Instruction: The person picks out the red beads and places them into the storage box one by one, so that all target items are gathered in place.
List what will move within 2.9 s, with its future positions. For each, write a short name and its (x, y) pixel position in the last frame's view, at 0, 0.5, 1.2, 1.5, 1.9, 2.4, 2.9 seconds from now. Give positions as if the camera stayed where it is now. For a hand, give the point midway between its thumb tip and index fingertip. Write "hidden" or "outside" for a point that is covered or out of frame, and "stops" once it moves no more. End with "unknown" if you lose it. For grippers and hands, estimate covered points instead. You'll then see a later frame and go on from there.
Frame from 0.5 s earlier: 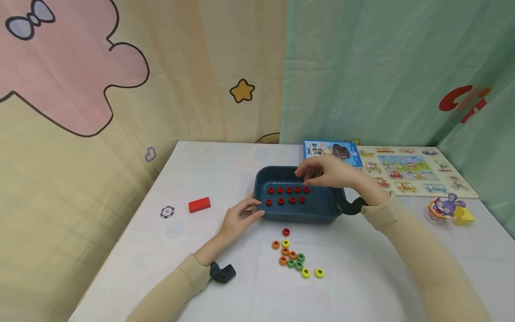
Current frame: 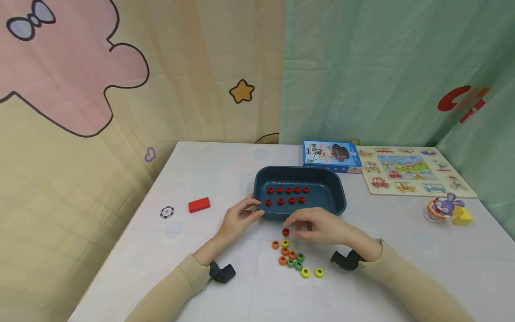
red bead: (286, 232) (285, 232) (292, 238) (304, 223) (310, 194) (311, 199) hidden
right hand: (288, 232) (286, 237) (288, 242) (301, 225) (308, 196) (306, 199) unknown

